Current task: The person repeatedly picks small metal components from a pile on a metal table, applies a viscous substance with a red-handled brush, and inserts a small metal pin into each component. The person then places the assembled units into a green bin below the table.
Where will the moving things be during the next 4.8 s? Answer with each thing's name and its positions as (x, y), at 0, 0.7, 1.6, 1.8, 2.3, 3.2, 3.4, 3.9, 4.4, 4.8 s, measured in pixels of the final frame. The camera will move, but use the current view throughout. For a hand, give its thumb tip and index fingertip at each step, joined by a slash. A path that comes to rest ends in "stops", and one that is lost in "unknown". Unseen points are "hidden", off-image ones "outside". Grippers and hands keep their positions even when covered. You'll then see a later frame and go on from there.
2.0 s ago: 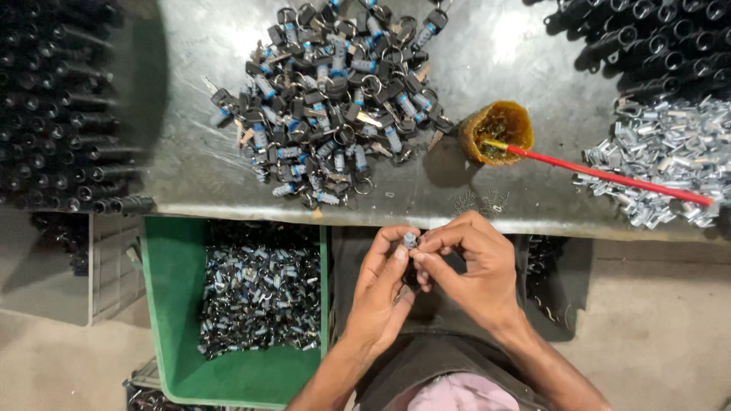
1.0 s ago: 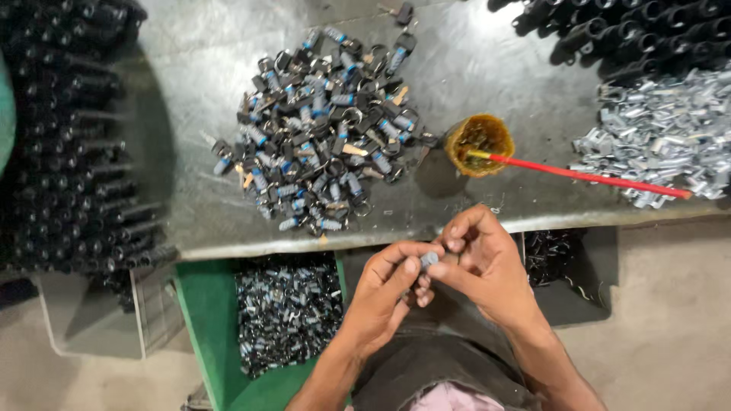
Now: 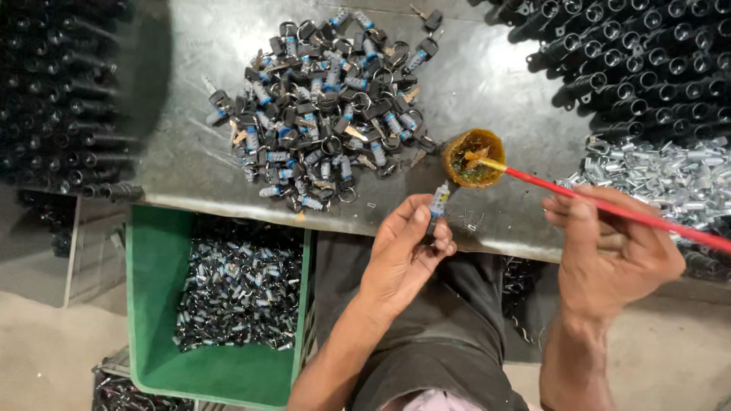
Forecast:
red-handled brush: (600, 204) (578, 162) (578, 162) (578, 162) (591, 184) (573, 188) stops
lock cylinder with key: (345, 169) (345, 169) (415, 260) (421, 264) (421, 236) (327, 310) (271, 266) hidden hidden hidden
lock cylinder with key: hidden hidden hidden hidden hidden hidden hidden hidden (369, 228) (415, 254)
left hand: (419, 210)/(431, 201) (343, 205)/(326, 197) (406, 269)/(418, 259) (411, 269)/(424, 263) (412, 246)/(414, 231) (323, 320)/(326, 307) (279, 281)/(276, 264) (356, 180)/(360, 174) (365, 230)/(383, 217) (409, 264)/(421, 245)
right hand: (590, 191)/(589, 182) (422, 240)/(428, 213) (427, 270)/(433, 264) (434, 272)/(440, 266) (556, 174)/(561, 163) (467, 259)/(466, 239) (446, 259)/(439, 238) (440, 256)/(438, 245) (446, 263)/(451, 257) (425, 265)/(432, 256)

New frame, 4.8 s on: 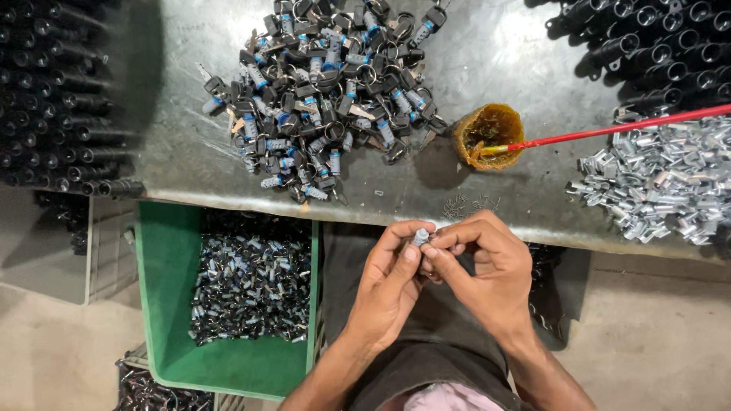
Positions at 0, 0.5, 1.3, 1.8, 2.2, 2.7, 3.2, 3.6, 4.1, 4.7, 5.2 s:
red-handled brush: (603, 130) (603, 130) (613, 191) (617, 177) (619, 116) (619, 116) (619, 116) (619, 116) (619, 116) (619, 116) (625, 162)
lock cylinder with key: (420, 239) (430, 255) (445, 180) (439, 206) hidden hidden hidden hidden hidden hidden hidden
lock cylinder with key: (313, 193) (313, 193) (313, 193) (313, 193) (313, 193) (380, 171) (396, 183) (411, 272) (416, 237) (432, 235) (454, 186)
left hand: (413, 249)/(427, 229) (424, 255)/(446, 240) (427, 188)/(440, 182) (418, 212)/(433, 199) (274, 255)/(270, 236) (373, 189)/(370, 167) (393, 186)/(390, 173) (413, 234)/(417, 263) (410, 240)/(424, 219) (422, 246)/(433, 227) (437, 194)/(446, 187)
right hand: (432, 250)/(438, 240) (455, 253)/(478, 218) (591, 187)/(591, 177) (586, 160)/(587, 147) (466, 239)/(460, 215) (444, 236)/(437, 215) (465, 237)/(472, 240) (452, 243)/(459, 237) (439, 254)/(448, 247) (492, 231)/(527, 182) (600, 143)/(606, 131)

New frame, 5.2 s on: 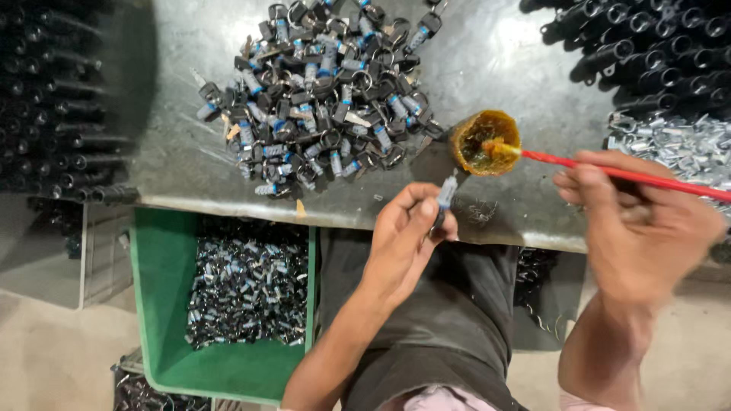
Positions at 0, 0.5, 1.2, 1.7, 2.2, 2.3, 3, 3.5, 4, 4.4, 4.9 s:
red-handled brush: (611, 172) (587, 173) (600, 136) (600, 136) (600, 136) (600, 136) (624, 179) (610, 188) (595, 176) stops
lock cylinder with key: (445, 195) (394, 236) hidden hidden hidden hidden hidden hidden hidden hidden hidden
lock cylinder with key: (351, 168) (351, 168) (376, 212) (394, 243) (424, 254) (424, 253) (457, 196) (445, 200) hidden hidden hidden
left hand: (430, 203)/(439, 195) (387, 235)/(408, 209) (358, 184)/(347, 172) (387, 248)/(404, 234) (415, 264)/(428, 249) (416, 264)/(431, 246) (442, 205)/(449, 195) (423, 212)/(440, 201) (298, 245)/(291, 246) (352, 178)/(330, 169) (349, 163)/(359, 145)
right hand: (586, 154)/(592, 142) (535, 182)/(535, 172) (428, 248)/(431, 212) (440, 259)/(443, 250) (439, 264)/(443, 258) (438, 264)/(447, 257) (596, 161)/(603, 151) (582, 176)/(582, 164) (449, 252)/(445, 228) (432, 248)/(424, 225) (437, 244)/(432, 221)

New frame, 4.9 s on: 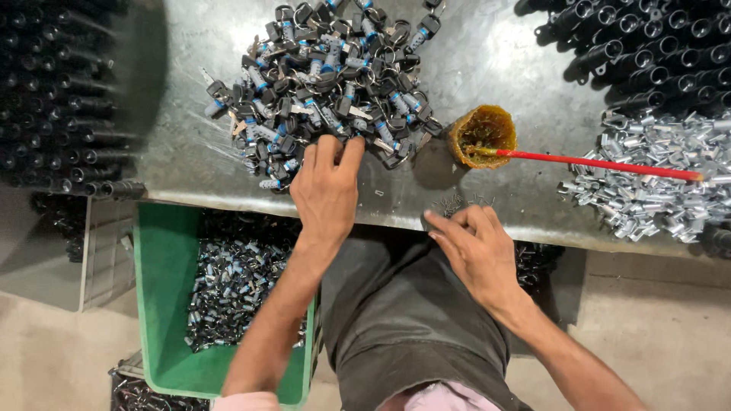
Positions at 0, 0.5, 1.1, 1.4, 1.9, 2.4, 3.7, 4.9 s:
lock cylinder with key: hidden (363, 201) (413, 214) (404, 211) (413, 238) (422, 238) hidden hidden
left hand: (348, 160)/(358, 141) (375, 186)/(381, 191) (424, 214)/(412, 216) (407, 216)/(412, 198) (406, 246)/(412, 232) (410, 248)/(423, 231) (319, 220)/(308, 208) (408, 250)/(413, 232)
right hand: (434, 238)/(429, 216) (441, 243)/(448, 235) (432, 229)/(437, 222) (442, 231)/(447, 225) (423, 249)/(428, 241) (490, 220)/(522, 174) (413, 242)/(411, 214) (428, 247)/(434, 239)

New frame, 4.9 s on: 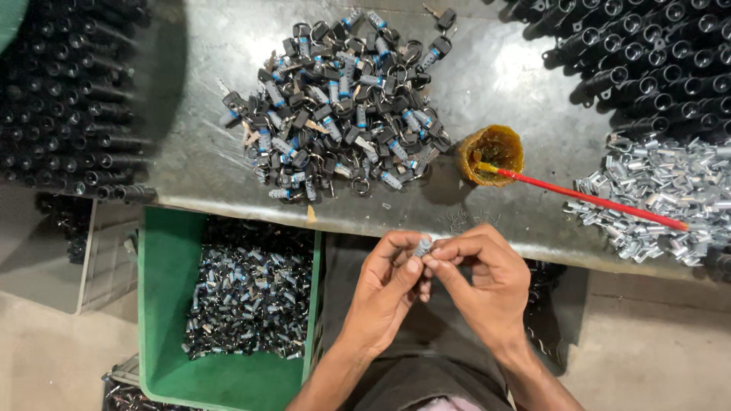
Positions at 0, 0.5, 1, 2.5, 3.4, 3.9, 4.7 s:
red-handled brush: (583, 196) (583, 196) (590, 178) (585, 184) stops
lock cylinder with key: (421, 248) (426, 251) (449, 187) hidden hidden hidden hidden
lock cylinder with key: (389, 179) (389, 179) (389, 179) (345, 216) (419, 256) (431, 240) (406, 228)
left hand: (414, 260)/(419, 243) (414, 258)/(425, 245) (434, 189)/(445, 184) (361, 218)/(355, 207) (410, 264)/(425, 249) (421, 251)/(430, 233) (383, 238)/(412, 211)
right hand: (434, 258)/(441, 250) (437, 260)/(446, 249) (589, 179)/(595, 173) (454, 257)/(460, 249) (436, 267)/(441, 257) (518, 224)/(557, 186) (537, 211)/(540, 191)

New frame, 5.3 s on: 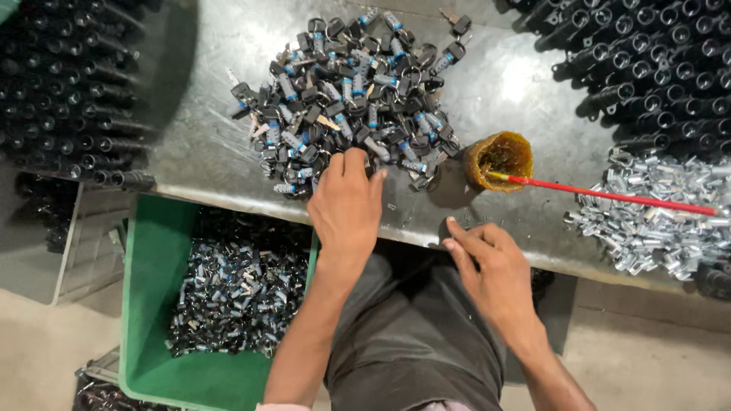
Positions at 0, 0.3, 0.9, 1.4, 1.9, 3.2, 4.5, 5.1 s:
lock cylinder with key: hidden (386, 185) (381, 231) (406, 244) (427, 253) (352, 263) hidden hidden
lock cylinder with key: hidden hidden hidden hidden hidden hidden (415, 250) (433, 262)
left hand: (382, 176)/(363, 162) (366, 192)/(359, 176) (379, 232)/(396, 230) (401, 251)/(408, 236) (418, 261)/(430, 250) (349, 267)/(364, 250) (408, 260)/(417, 241) (420, 272)/(434, 258)
right hand: (447, 247)/(448, 223) (439, 252)/(439, 221) (434, 248)/(441, 217) (440, 258)/(440, 245) (440, 266)/(446, 259) (479, 246)/(476, 224) (437, 267)/(445, 262) (436, 272)/(452, 270)

